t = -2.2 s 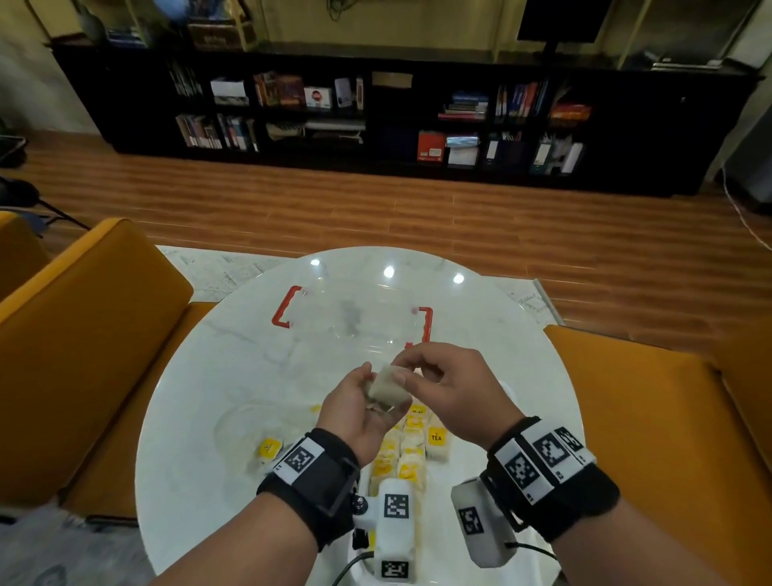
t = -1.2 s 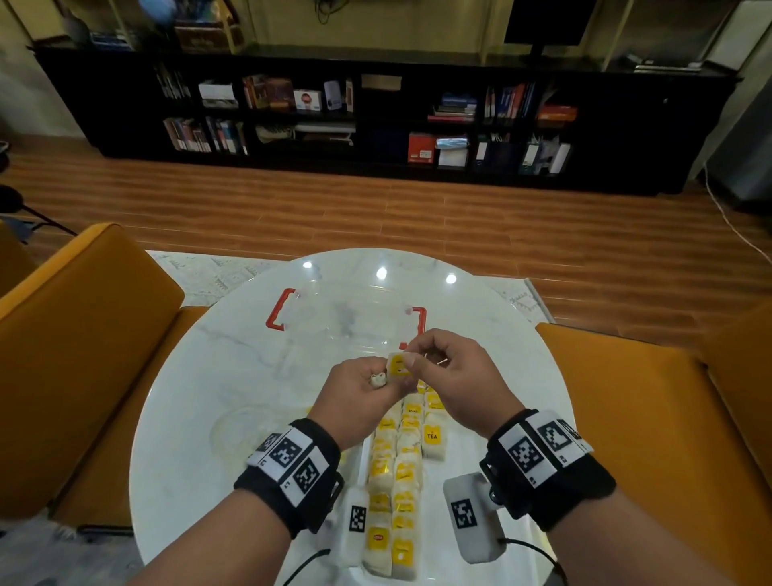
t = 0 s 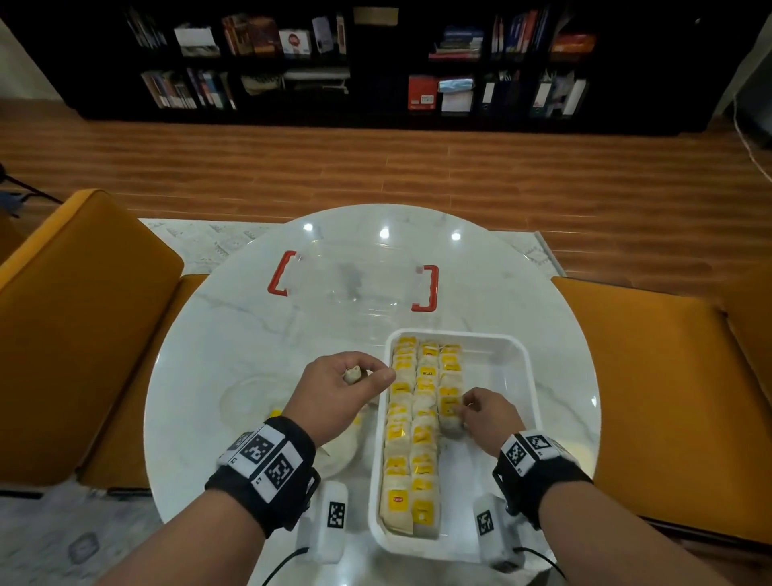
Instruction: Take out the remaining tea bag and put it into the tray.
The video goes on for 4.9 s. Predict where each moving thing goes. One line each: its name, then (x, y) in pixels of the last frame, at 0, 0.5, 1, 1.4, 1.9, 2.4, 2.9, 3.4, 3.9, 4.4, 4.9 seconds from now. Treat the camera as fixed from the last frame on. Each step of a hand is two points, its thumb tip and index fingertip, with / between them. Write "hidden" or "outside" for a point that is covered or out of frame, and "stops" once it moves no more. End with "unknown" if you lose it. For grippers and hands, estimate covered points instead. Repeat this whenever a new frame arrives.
tea bag with yellow tag: (352, 375) (334, 358) (334, 313) (344, 351) (393, 358) (432, 358) (448, 363) (455, 398) (450, 424) (449, 421) (443, 419)
left hand: (389, 369)/(385, 375) (366, 338)/(368, 363) (313, 275)/(354, 289) (340, 377)/(372, 343) (384, 344)/(402, 356) (416, 335)/(430, 349) (444, 356)/(450, 357) (407, 376)/(398, 369) (386, 402)/(379, 398) (388, 408)/(379, 401) (305, 352)/(306, 359)
right hand: (457, 406)/(460, 410) (448, 383)/(457, 385) (358, 377)/(350, 383) (358, 343)/(353, 365) (423, 321)/(398, 329) (440, 344)/(443, 341) (449, 344)/(462, 319) (460, 394)/(468, 406) (454, 425)/(459, 425) (456, 416)/(464, 418) (391, 363)/(399, 360)

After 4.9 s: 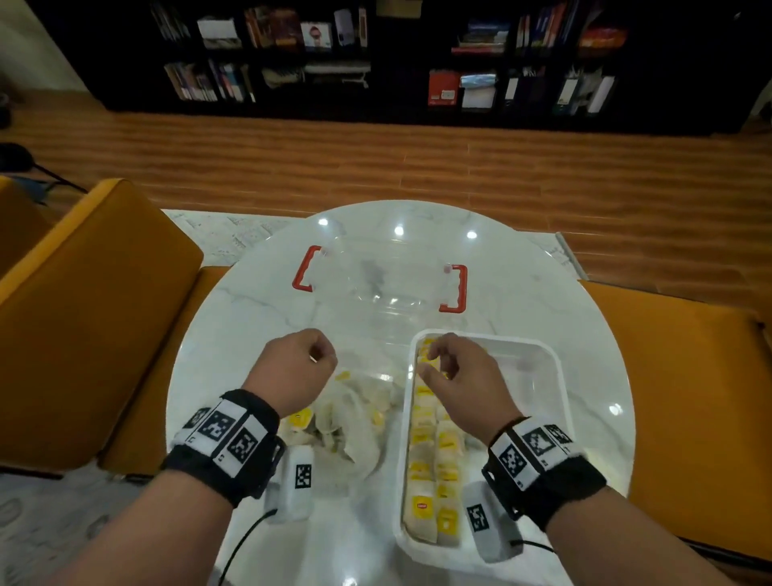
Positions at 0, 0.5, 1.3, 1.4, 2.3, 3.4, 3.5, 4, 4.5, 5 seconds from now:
clear plastic bag: (338, 420) (310, 422) (328, 407) (329, 403) (336, 416) (310, 450) (308, 452) (307, 432) stops
bunch of tea bags: (338, 411) (338, 411) hidden hidden (367, 421) (335, 398) (334, 399) (317, 407) (304, 409) (313, 379)
tea bag with yellow tag: hidden hidden hidden hidden hidden (328, 387) (324, 387) (312, 394) (299, 367) (322, 368)
left hand: (331, 350)/(332, 359) (301, 478)/(315, 480) (362, 415)/(362, 372) (362, 411)/(362, 373) (340, 450)/(346, 413) (339, 421)/(337, 402) (338, 423)/(343, 399) (323, 428)/(329, 403) (315, 410)/(312, 392) (333, 371)/(328, 361)
right hand: (420, 366)/(429, 363) (346, 426)/(343, 394) (360, 426)/(359, 356) (363, 421)/(362, 354) (369, 435)/(363, 360) (336, 419)/(329, 403) (334, 420)/(327, 407) (318, 391)/(324, 384) (320, 359)/(315, 365) (337, 357)/(335, 356)

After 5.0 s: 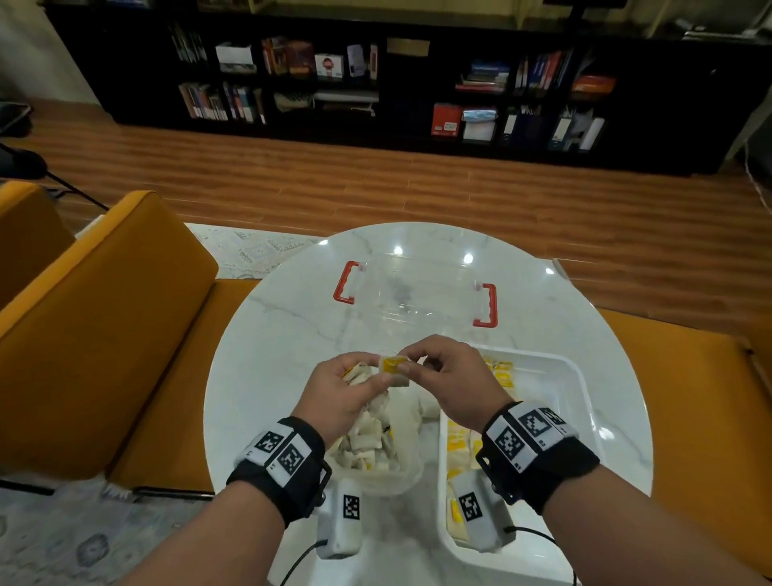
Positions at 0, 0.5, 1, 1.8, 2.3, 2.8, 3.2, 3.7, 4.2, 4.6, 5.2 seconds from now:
bunch of tea bags: (361, 384) (415, 392) (415, 400) (439, 402) (433, 383) (481, 388) (458, 405) (452, 417) (447, 425) (444, 418) (466, 419)
tea bag with yellow tag: (393, 369) (523, 416) (514, 449) (528, 455) (528, 455) (528, 455) hidden hidden hidden hidden hidden
tea bag with yellow tag: hidden hidden hidden hidden (500, 370) (521, 385) (535, 465) (514, 459) (512, 456) (526, 461) (526, 461)
left hand: (393, 374)/(386, 366) (442, 390)/(435, 386) (440, 396)/(433, 395) (443, 351)/(461, 377) (458, 361)/(459, 373) (516, 398)/(521, 400) (493, 420)/(486, 406) (483, 428)/(475, 417) (465, 434)/(448, 422) (452, 367)/(459, 394) (462, 357)/(488, 389)
right hand: (398, 361)/(397, 360) (526, 407)/(523, 408) (515, 440)/(515, 441) (467, 387)/(451, 379) (493, 360)/(489, 360) (515, 374)/(511, 373) (527, 451)/(522, 452) (516, 441)/(520, 445) (502, 464)/(525, 473) (491, 422)/(484, 398) (488, 392)/(486, 395)

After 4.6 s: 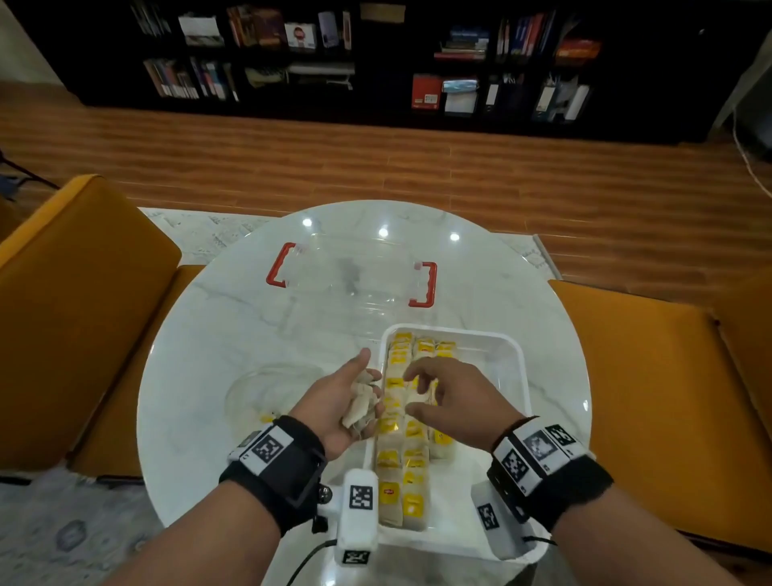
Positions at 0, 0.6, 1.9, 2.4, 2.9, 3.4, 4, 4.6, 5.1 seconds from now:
bunch of tea bags: (361, 404) (381, 404) (388, 387) (371, 404) (361, 401) (361, 384) (335, 409) (358, 412) (381, 359)
tea bag with yellow tag: hidden (383, 380) (447, 399) (445, 459) (443, 448) (447, 476) stops
tea bag with yellow tag: hidden hidden hidden hidden hidden (392, 497) (392, 497) (392, 429) (409, 365)
left hand: (370, 351)/(379, 378) (377, 340)/(406, 373) (419, 393)/(414, 391) (403, 409)/(394, 407) (392, 383)/(390, 392) (355, 335)/(376, 359) (345, 361)/(346, 381) (399, 447)/(385, 419) (421, 360)/(412, 371)
right hand: (405, 406)/(401, 382) (389, 377)/(384, 380) (452, 379)/(450, 388) (448, 440)/(446, 445) (441, 414)/(449, 413) (428, 388)/(413, 387) (410, 489)/(414, 473) (399, 416)/(409, 430) (452, 372)/(444, 356)

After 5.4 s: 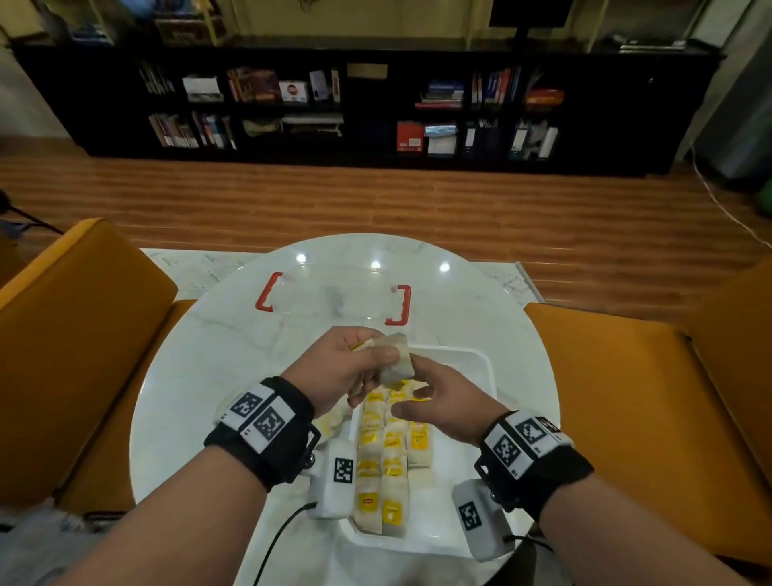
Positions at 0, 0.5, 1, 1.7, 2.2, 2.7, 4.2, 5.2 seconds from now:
bunch of tea bags: (355, 376) (358, 396) (362, 416) hidden hidden hidden (354, 439) (375, 434)
tea bag with yellow tag: (393, 359) (378, 400) (404, 408) (419, 440) (434, 423) (461, 430) (416, 458) (414, 464)
left hand: (399, 350)/(398, 363) (382, 399)/(368, 403) (393, 407)/(388, 398) (380, 434)/(373, 437) (383, 451)/(376, 454) (417, 458)/(413, 455) (390, 393)/(380, 423) (382, 399)/(394, 406)
right hand: (389, 406)/(382, 358) (418, 359)/(405, 350) (387, 384)/(386, 346) (418, 433)/(427, 435) (438, 415)/(440, 421) (468, 421)/(468, 428) (426, 437)/(436, 432) (375, 419)/(376, 420)

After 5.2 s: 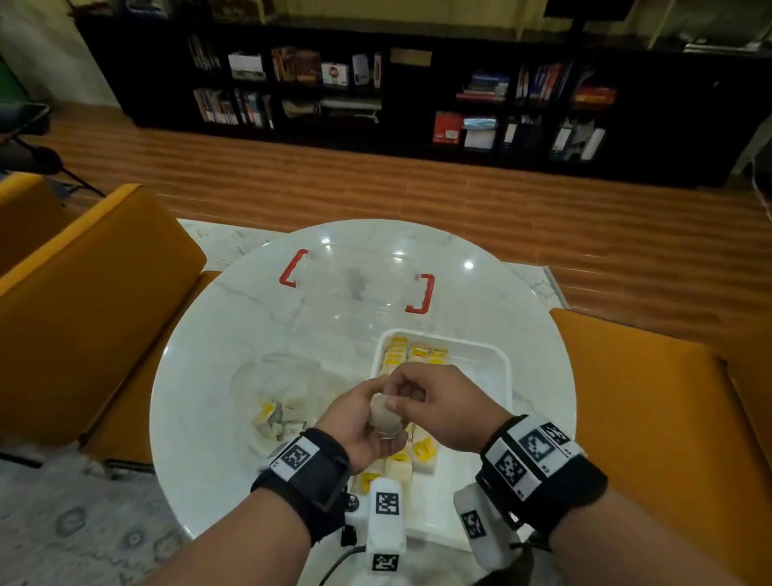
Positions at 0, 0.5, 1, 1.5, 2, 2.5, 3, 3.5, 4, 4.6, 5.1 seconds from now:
bunch of tea bags: (385, 417) (345, 368) (357, 365) (370, 408) (367, 416) (365, 423) (360, 407) (358, 404) (349, 376) (367, 389) (372, 428)
tea bag with yellow tag: (384, 411) (374, 378) (385, 383) (426, 454) (423, 463) stops
tea bag with yellow tag: hidden hidden hidden hidden hidden hidden hidden (366, 415) (380, 381) (394, 389) (435, 486)
left hand: (395, 383)/(407, 392) (379, 368)/(380, 362) (390, 368)/(391, 374) (396, 411)/(393, 416) (390, 413)/(388, 420) (386, 424)/(378, 436) (350, 360)/(382, 391) (370, 375)/(382, 391) (384, 385)/(386, 374) (390, 392)/(393, 397) (392, 438)/(390, 436)
right hand: (387, 401)/(388, 402) (376, 367)/(372, 368) (388, 389)/(385, 374) (432, 440)/(427, 442) (433, 450)/(430, 452) (434, 456)/(442, 460) (392, 412)/(381, 402) (372, 407)/(355, 406) (387, 382)/(383, 376) (392, 379)/(387, 379) (434, 473)/(430, 471)

